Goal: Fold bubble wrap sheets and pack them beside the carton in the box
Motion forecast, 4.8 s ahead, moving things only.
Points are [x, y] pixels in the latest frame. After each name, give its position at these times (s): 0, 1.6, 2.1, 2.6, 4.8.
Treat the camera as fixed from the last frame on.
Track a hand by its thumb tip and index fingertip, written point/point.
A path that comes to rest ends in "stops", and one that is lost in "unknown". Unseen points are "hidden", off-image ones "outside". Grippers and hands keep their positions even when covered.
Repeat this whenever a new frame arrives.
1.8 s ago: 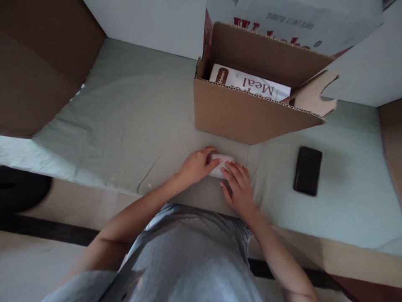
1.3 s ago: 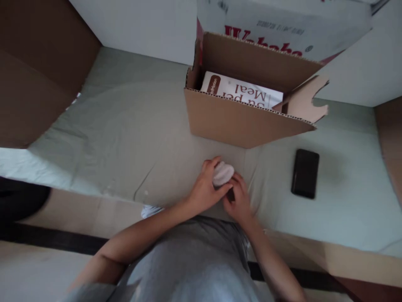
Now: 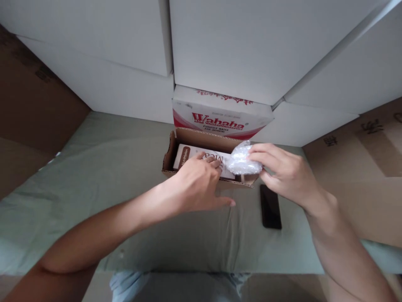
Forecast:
bubble wrap sheet: [244, 160] [234, 167] [239, 191] [227, 177] [255, 231]
open brown cardboard box: [210, 157] [210, 157] [208, 193] [196, 172] [207, 163]
white Su-per Meal carton: [204, 162] [204, 162] [199, 188] [188, 172] [200, 162]
left hand: [237, 203]/[223, 175] [162, 178]/[159, 150] unknown
right hand: [264, 163]/[247, 161] [268, 186]/[270, 171] [229, 219]/[228, 212] [221, 209]/[221, 193] [262, 289]/[268, 294]

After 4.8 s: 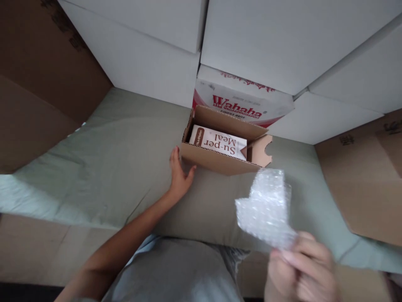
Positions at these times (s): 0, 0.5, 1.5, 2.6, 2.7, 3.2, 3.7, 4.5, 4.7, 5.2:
bubble wrap sheet: [265, 210] [203, 217] [202, 203] [201, 200] [201, 201] [201, 198] [203, 196] stops
left hand: [194, 168]/[179, 149] [204, 215]/[207, 214] [177, 203]/[181, 206] [185, 228]/[192, 203] [179, 232]/[189, 208] [174, 217]/[181, 215] [175, 202]/[179, 199] [178, 197]/[180, 193] [178, 199]/[180, 191] [177, 207]/[184, 193]
right hand: [271, 251]/[278, 253] [211, 235]/[203, 240] [226, 218]/[219, 218] [206, 223]/[207, 204] [214, 222]/[215, 204] [215, 234]/[212, 222] [223, 215]/[229, 204] [223, 212]/[219, 203] [225, 213]/[221, 204] [218, 217]/[223, 204]

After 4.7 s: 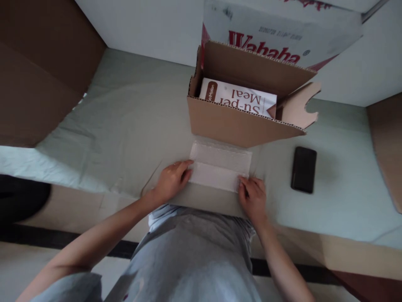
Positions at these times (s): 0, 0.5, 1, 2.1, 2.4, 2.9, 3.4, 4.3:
bubble wrap sheet: [220, 168] [220, 168] [219, 172] [218, 161] [211, 166] [211, 169] [212, 169] [213, 163]
left hand: [190, 171]/[193, 164] [190, 179]/[197, 166] [191, 178]/[197, 172] [205, 178]/[212, 167] [216, 195]/[222, 180] [201, 198]/[216, 185] [208, 193]/[209, 190] [205, 165]/[210, 158]
right hand: [242, 186]/[238, 177] [235, 190]/[241, 177] [247, 190]/[241, 182] [243, 177]/[238, 168] [231, 197]/[222, 187] [223, 200]/[212, 193] [220, 194]/[217, 182] [216, 184]/[210, 175]

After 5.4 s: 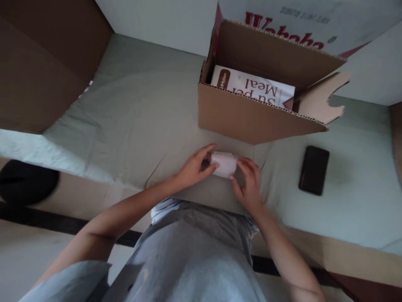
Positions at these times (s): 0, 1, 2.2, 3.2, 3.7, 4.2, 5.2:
bubble wrap sheet: [224, 164] [229, 171] [297, 108] [286, 113] [289, 134] [284, 108] [302, 90]
open brown cardboard box: [264, 86] [264, 86] [264, 86] [252, 99] [245, 133] [243, 96] [258, 82]
white Su-per Meal carton: [253, 87] [253, 87] [253, 87] [236, 104] [232, 131] [233, 99] [250, 77]
left hand: [217, 166]/[218, 148] [225, 179]/[229, 152] [295, 121]/[260, 106] [196, 121]/[197, 90] [204, 151]/[204, 154] [207, 129]/[204, 98] [203, 151]/[218, 145]
right hand: [233, 177]/[237, 162] [238, 184]/[248, 166] [309, 110]/[298, 109] [279, 144]/[286, 125] unknown

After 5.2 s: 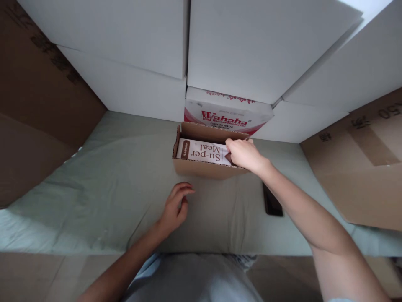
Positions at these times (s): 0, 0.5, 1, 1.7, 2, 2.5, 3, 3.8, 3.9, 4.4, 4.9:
bubble wrap sheet: [237, 155] [239, 152] [258, 209] [210, 208] [210, 207] [207, 207] [205, 207] [205, 207] [204, 205] stops
left hand: [184, 199]/[194, 193] [201, 183]/[209, 161] [201, 186]/[208, 169] [189, 220]/[197, 210] [198, 222]/[200, 211] [174, 216]/[176, 205] [203, 207]/[203, 188] [185, 243]/[193, 233] [185, 236]/[193, 231] [182, 226]/[188, 219] [181, 212]/[183, 199]
right hand: [231, 154]/[230, 151] [251, 147]/[242, 141] [265, 228]/[270, 221] [221, 235]/[216, 240] [226, 234]/[221, 238] [238, 227]/[232, 227] [203, 219]/[205, 200] [213, 241]/[208, 222] [215, 238]/[209, 223] [230, 221]/[227, 217] [228, 217]/[224, 206]

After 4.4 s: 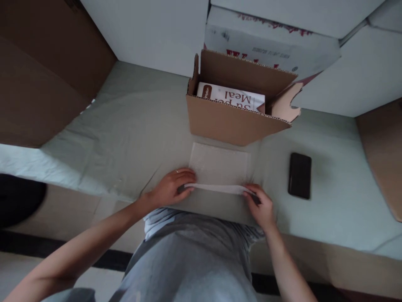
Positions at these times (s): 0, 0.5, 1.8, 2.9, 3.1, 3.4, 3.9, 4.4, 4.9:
bubble wrap sheet: [219, 170] [218, 169] [217, 169] [219, 169] [219, 169] [219, 169] [211, 175] [208, 173] [207, 168]
left hand: [192, 188]/[199, 182] [193, 175]/[195, 163] [190, 185]/[197, 172] [194, 161]/[195, 148] [196, 159]/[194, 151] [210, 175]/[215, 162] [211, 184]/[216, 175] [204, 198]/[215, 187] [207, 190]/[212, 179]
right hand: [245, 193]/[243, 188] [243, 188]/[240, 177] [232, 194]/[230, 180] [244, 184]/[240, 171] [243, 182]/[238, 172] [243, 182]/[238, 172] [240, 202]/[229, 186] [224, 199]/[215, 191] [217, 186]/[212, 179]

